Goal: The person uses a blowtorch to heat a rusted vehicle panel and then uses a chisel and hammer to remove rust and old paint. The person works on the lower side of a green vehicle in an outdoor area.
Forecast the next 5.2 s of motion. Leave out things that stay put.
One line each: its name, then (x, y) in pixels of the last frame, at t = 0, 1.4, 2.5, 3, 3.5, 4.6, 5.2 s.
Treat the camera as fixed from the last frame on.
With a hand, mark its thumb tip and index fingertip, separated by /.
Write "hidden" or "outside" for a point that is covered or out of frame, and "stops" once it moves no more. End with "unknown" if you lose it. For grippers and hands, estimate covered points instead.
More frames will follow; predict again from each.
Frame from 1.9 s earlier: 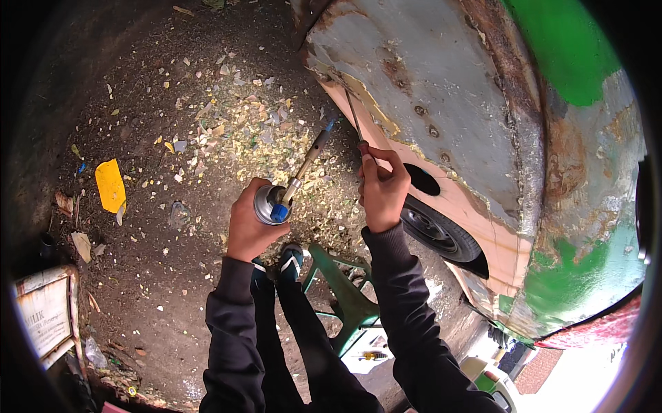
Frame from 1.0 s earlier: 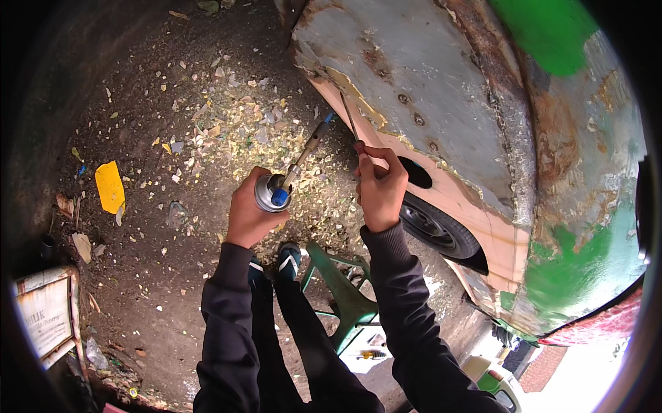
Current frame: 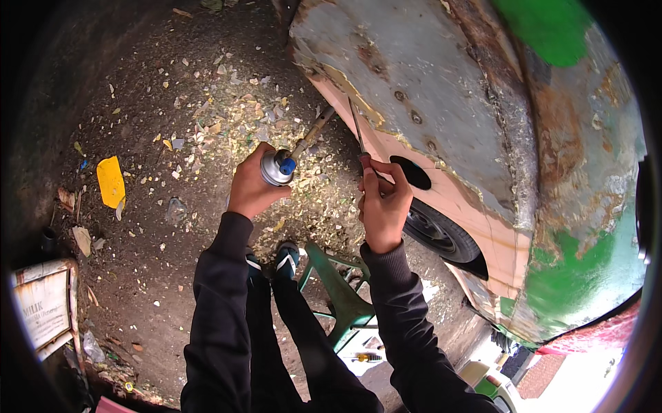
gas canister blowtorch: (281, 165) (292, 176) (294, 176) (302, 173) (305, 177) (272, 187) (270, 195)
red-handled screwdriver used as a chisel: (363, 151) (372, 156) (382, 171) (372, 153) (389, 173) (381, 170) (382, 161)
left hand: (292, 186)/(281, 159) (301, 197)/(289, 171) (303, 196)/(292, 168) (307, 196)/(296, 167) (313, 199)/(303, 171) (285, 206)/(269, 183) (278, 215)/(266, 189)
right hand: (369, 173)/(370, 169) (378, 176)/(382, 173) (388, 186)/(388, 181) (383, 177)/(383, 172) (396, 193)/(396, 188) (387, 190)/(389, 186) (390, 174)/(389, 167)

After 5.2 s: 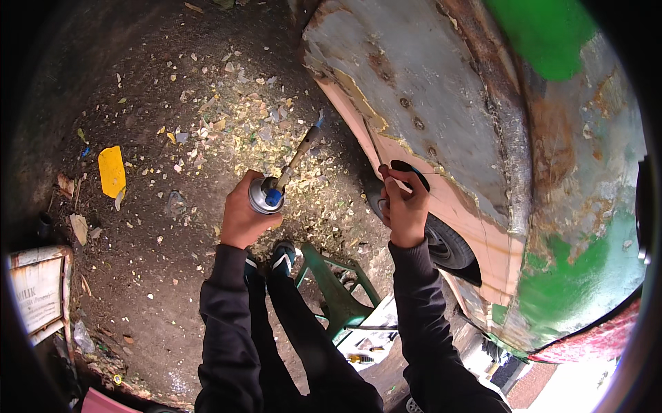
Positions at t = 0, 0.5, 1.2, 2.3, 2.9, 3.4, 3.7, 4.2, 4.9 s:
gas canister blowtorch: (271, 191) (267, 189) (269, 183) (247, 183) (235, 223) (239, 370) (236, 401) outside outside
red-handled screwdriver used as a chisel: (382, 163) (379, 145) (379, 147) (369, 129) (380, 188) (403, 311) (409, 379) outside outside
left hand: (279, 211)/(268, 185) (275, 211)/(263, 184) (277, 204)/(265, 178) (258, 204)/(244, 180) (251, 249)/(230, 216) (281, 387)/(222, 364) (278, 409)/(211, 394) outside/(146, 410) outside
right hand: (388, 176)/(388, 170) (390, 162)/(387, 152) (394, 162)/(384, 155) (383, 131)/(370, 127) (386, 205)/(382, 200) (398, 332)/(387, 329) (384, 398)/(382, 393) outside outside

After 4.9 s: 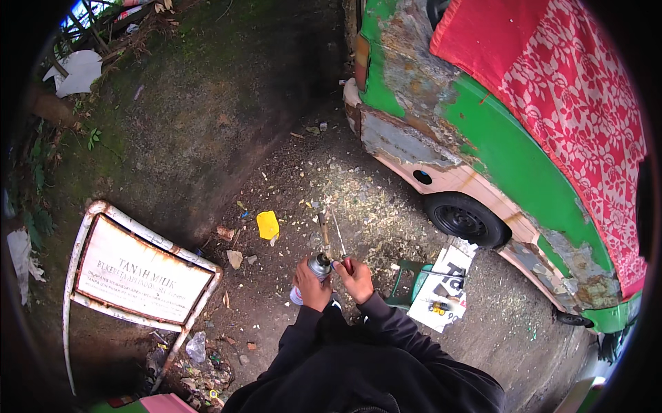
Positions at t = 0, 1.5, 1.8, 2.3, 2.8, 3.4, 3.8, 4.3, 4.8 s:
gas canister blowtorch: (321, 264) (401, 379) (424, 371) (467, 369) (455, 337) (447, 319) (452, 313) (442, 321) (446, 314)
red-handled screwdriver used as a chisel: (345, 257) (463, 344) (485, 341) (508, 313) (484, 305) (462, 290) (464, 285) stops
left hand: (329, 277)/(310, 260) (407, 376)/(387, 368) (428, 367)/(407, 363) (465, 363)/(449, 365) (456, 334)/(440, 336) (450, 318)/(435, 321) (454, 312)/(439, 316) (444, 318)/(432, 322) (447, 310)/(433, 315)
right hand: (338, 264)/(347, 274) (460, 351)/(456, 354) (481, 348)/(478, 351) (505, 320)/(502, 324) (483, 312)/(483, 315) (462, 297)/(462, 301) (464, 290)/(464, 294) stops

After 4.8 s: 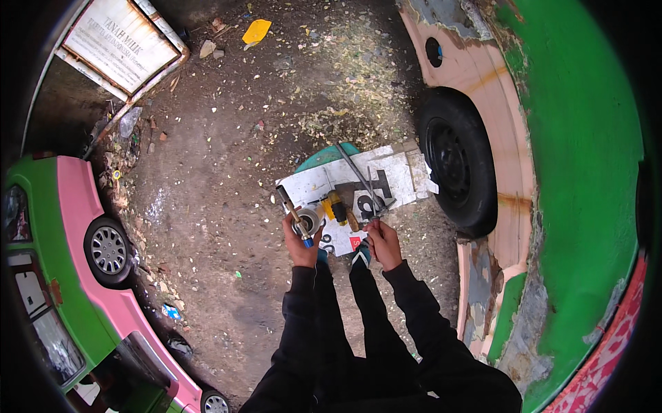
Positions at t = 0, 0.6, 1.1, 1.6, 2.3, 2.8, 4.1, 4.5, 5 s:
red-handled screwdriver used as a chisel: (375, 220) (378, 222) (378, 224) (365, 233) (340, 273) (284, 305) (112, 173) (130, 114) (166, 41)
metal hammer: (364, 181) (364, 181) (364, 181) (356, 180) (393, 205) (363, 262) (197, 113) (209, 78) (214, 31)
left hand: (322, 227)/(298, 211) (318, 249)/(299, 242) (380, 224)/(378, 221) (365, 220)/(360, 216) (345, 273)/(340, 263) (281, 300)/(276, 288) (112, 175)/(117, 174) (127, 119)/(135, 117) (163, 43)/(169, 42)
right hand: (368, 227)/(365, 231) (377, 232)/(375, 230) (382, 236)/(383, 225) (366, 206)/(374, 195) (399, 230)/(403, 227) (374, 295)/(370, 287) (234, 62)/(215, 84) (256, 43)/(236, 59) (293, 17)/(264, 30)

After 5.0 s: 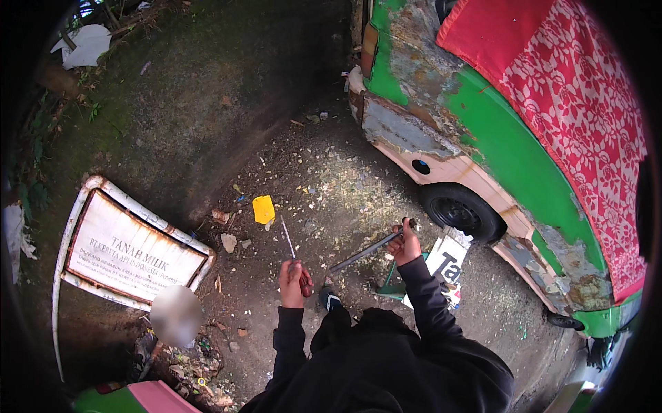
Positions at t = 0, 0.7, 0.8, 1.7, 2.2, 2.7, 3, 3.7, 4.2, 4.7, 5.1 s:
red-handled screwdriver used as a chisel: (297, 263) (327, 230) (328, 227) (362, 166) (384, 158) (390, 160) (394, 159) (401, 159) (403, 161) (404, 161) (394, 164)
metal hammer: (374, 246) (409, 219) (410, 217) (417, 178) (406, 172) (407, 172) (405, 172) (414, 167) (413, 159) (419, 165) (417, 165)
left hand: (298, 266)/(298, 263) (323, 233)/(336, 231) (325, 229)/(337, 227) (358, 169)/(362, 167) (383, 158)/(388, 159) (389, 157)/(394, 159) (394, 154)/(398, 156) (399, 152)/(403, 154) (402, 156)/(405, 157) (403, 155)/(405, 157) (396, 160)/(398, 163)
right hand: (408, 218)/(395, 231) (402, 221)/(405, 225) (401, 219)/(404, 223) (409, 180)/(410, 189) (400, 175)/(402, 181) (401, 177)/(401, 180) (395, 176)/(400, 178) (403, 169)/(410, 171) (406, 165)/(411, 169) (409, 167)/(414, 172) (410, 170)/(413, 176)

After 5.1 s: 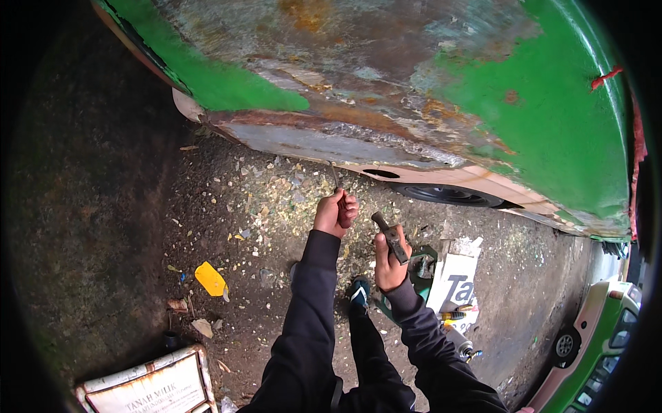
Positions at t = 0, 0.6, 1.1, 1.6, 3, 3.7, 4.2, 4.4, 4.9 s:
red-handled screwdriver used as a chisel: (339, 196) (334, 202) (336, 203) (346, 202) (377, 191) (378, 187) (381, 187) (374, 190) (371, 198)
metal hammer: (391, 239) (407, 253) (405, 254) (400, 250) (423, 242) (409, 223) (420, 235) (414, 239) (414, 248)
left hand: (340, 186)/(346, 193) (328, 200)/(332, 207) (337, 197)/(344, 204) (347, 196)/(348, 198) (371, 178)/(372, 180) (372, 173)/(379, 180) (375, 174)/(381, 180) (369, 176)/(375, 182) (368, 188)/(367, 186)
right hand: (377, 235)/(385, 240) (397, 247)/(397, 249) (397, 252)/(397, 253) (392, 250)/(393, 247) (429, 230)/(417, 229) (420, 214)/(405, 222) (431, 222)/(414, 227) (427, 225)/(410, 235) (431, 235)/(416, 243)

